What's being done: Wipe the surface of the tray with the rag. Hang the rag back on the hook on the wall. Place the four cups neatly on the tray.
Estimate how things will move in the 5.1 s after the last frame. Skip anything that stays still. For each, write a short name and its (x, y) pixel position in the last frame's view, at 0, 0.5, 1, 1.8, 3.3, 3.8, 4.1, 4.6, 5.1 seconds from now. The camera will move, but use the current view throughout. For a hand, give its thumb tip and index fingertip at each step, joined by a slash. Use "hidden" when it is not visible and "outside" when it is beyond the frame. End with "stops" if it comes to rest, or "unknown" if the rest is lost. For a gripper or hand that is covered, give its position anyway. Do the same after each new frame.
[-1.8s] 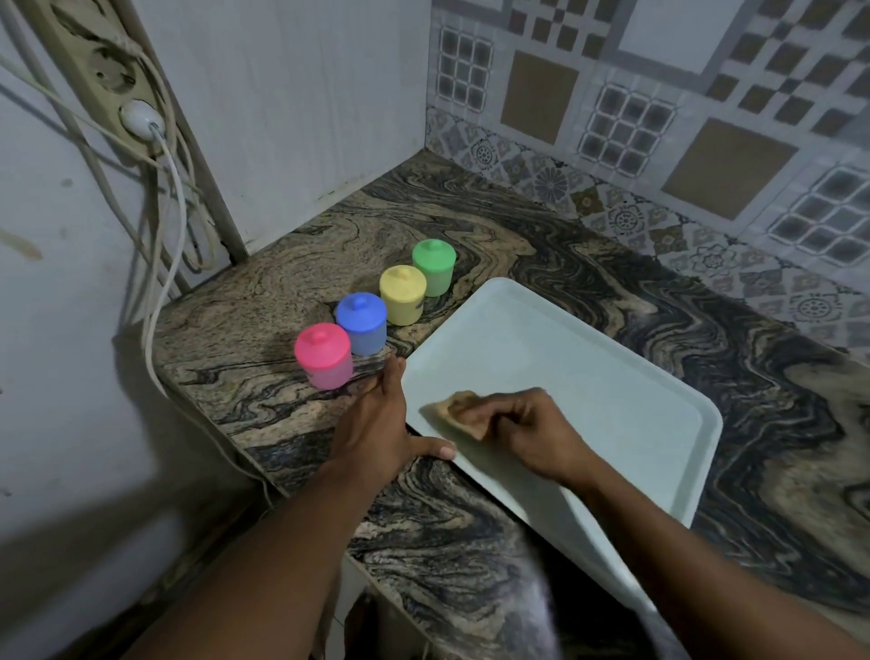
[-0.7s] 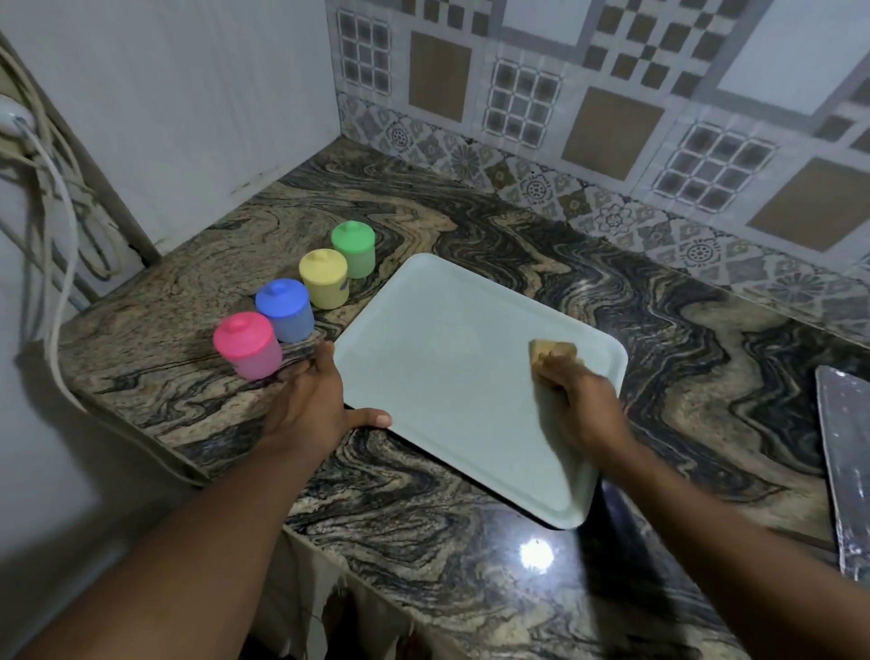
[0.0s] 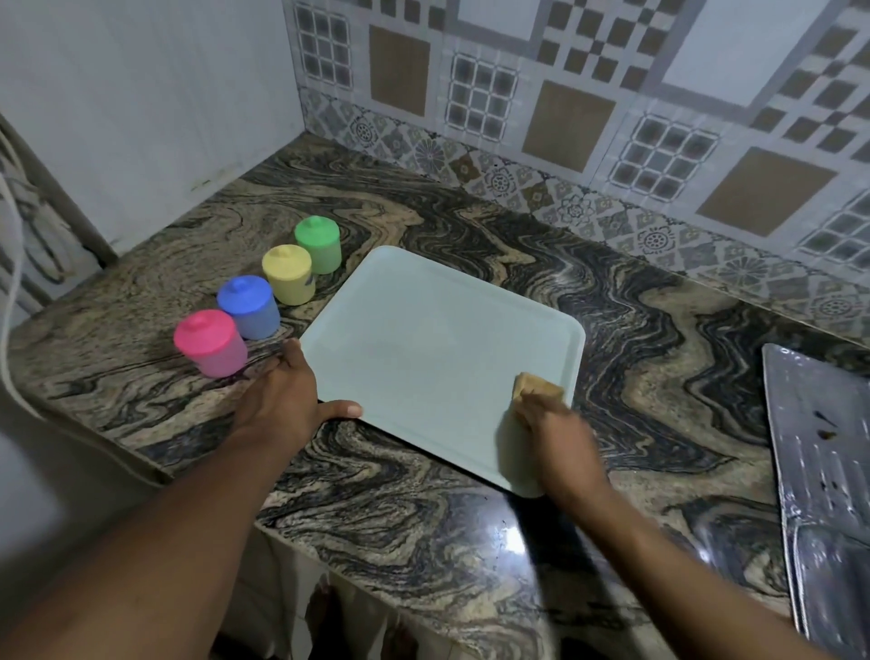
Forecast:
tan cloth rag: (536, 391) (519, 383) (433, 307) outside outside outside stops
pink lidded cup: (211, 342) (211, 342) (211, 342) (211, 342) (211, 342) (211, 342) (211, 342) (210, 340) (282, 212)
blue lidded cup: (249, 306) (249, 306) (249, 306) (249, 306) (249, 306) (249, 306) (249, 306) (241, 322) (368, 219)
left hand: (360, 407)/(293, 347) (363, 403)/(289, 335) (410, 295)/(400, 302) outside outside outside (157, 227)/(154, 171) (209, 359)/(200, 315) (280, 238)/(276, 191)
right hand: (531, 426)/(521, 414) (551, 397)/(527, 374) (464, 284)/(441, 284) outside/(90, 18) outside outside (208, 190)/(191, 174) (249, 325)/(231, 285) (355, 230)/(364, 196)

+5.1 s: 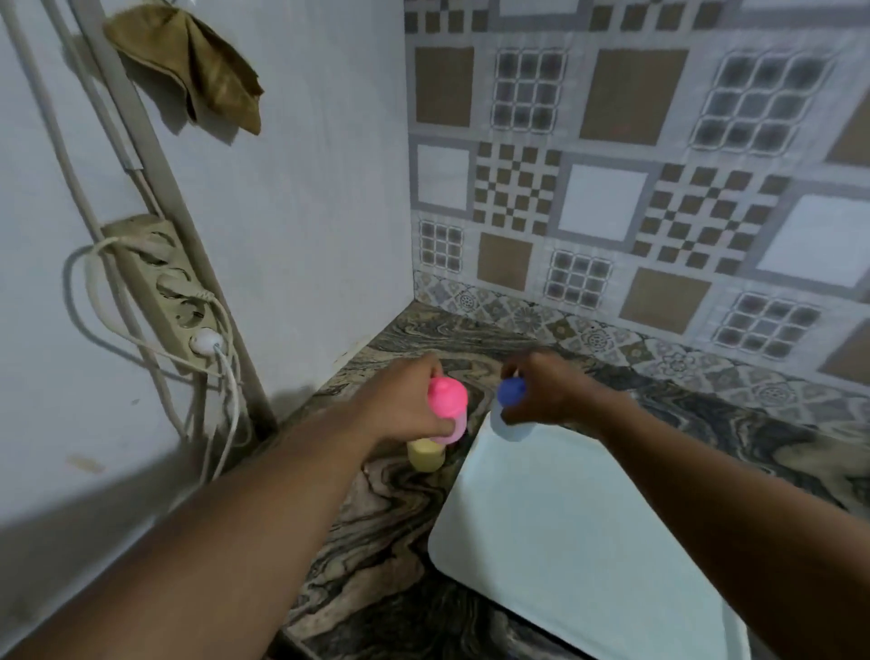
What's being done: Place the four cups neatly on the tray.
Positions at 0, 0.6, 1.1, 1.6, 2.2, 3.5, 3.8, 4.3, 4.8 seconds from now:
pale mint plastic tray: (585, 538) (585, 538) (585, 538) (585, 538) (585, 538) (586, 543) (586, 532) (600, 435) (604, 417)
pink lidded cup: (447, 407) (534, 420) (524, 424) (524, 424) (524, 424) (524, 424) (529, 420) (553, 356) (560, 343)
blue lidded cup: (513, 404) (574, 430) hidden hidden hidden (582, 446) (584, 442) (598, 368) (603, 354)
yellow lidded cup: (426, 453) (426, 453) (426, 453) (436, 414) (657, 446) (634, 465) (634, 460) (639, 382) (641, 367)
green lidded cup: (449, 410) (449, 410) (449, 410) (464, 384) (704, 445) (697, 489) (696, 484) (689, 397) (688, 380)
left hand: (450, 432)/(440, 387) (530, 440)/(535, 402) (464, 409)/(441, 377) (444, 441)/(432, 413) (655, 474)/(657, 419) (471, 511)/(459, 475) (453, 510)/(460, 475) (508, 436)/(497, 412) (551, 456)/(549, 420)
right hand: (504, 416)/(505, 382) (558, 449)/(568, 421) (463, 388)/(465, 356) (468, 402)/(462, 359) (702, 467)/(704, 421) (716, 645)/(753, 645) (737, 621)/(746, 633) (708, 511)/(729, 507) (622, 471)/(630, 454)

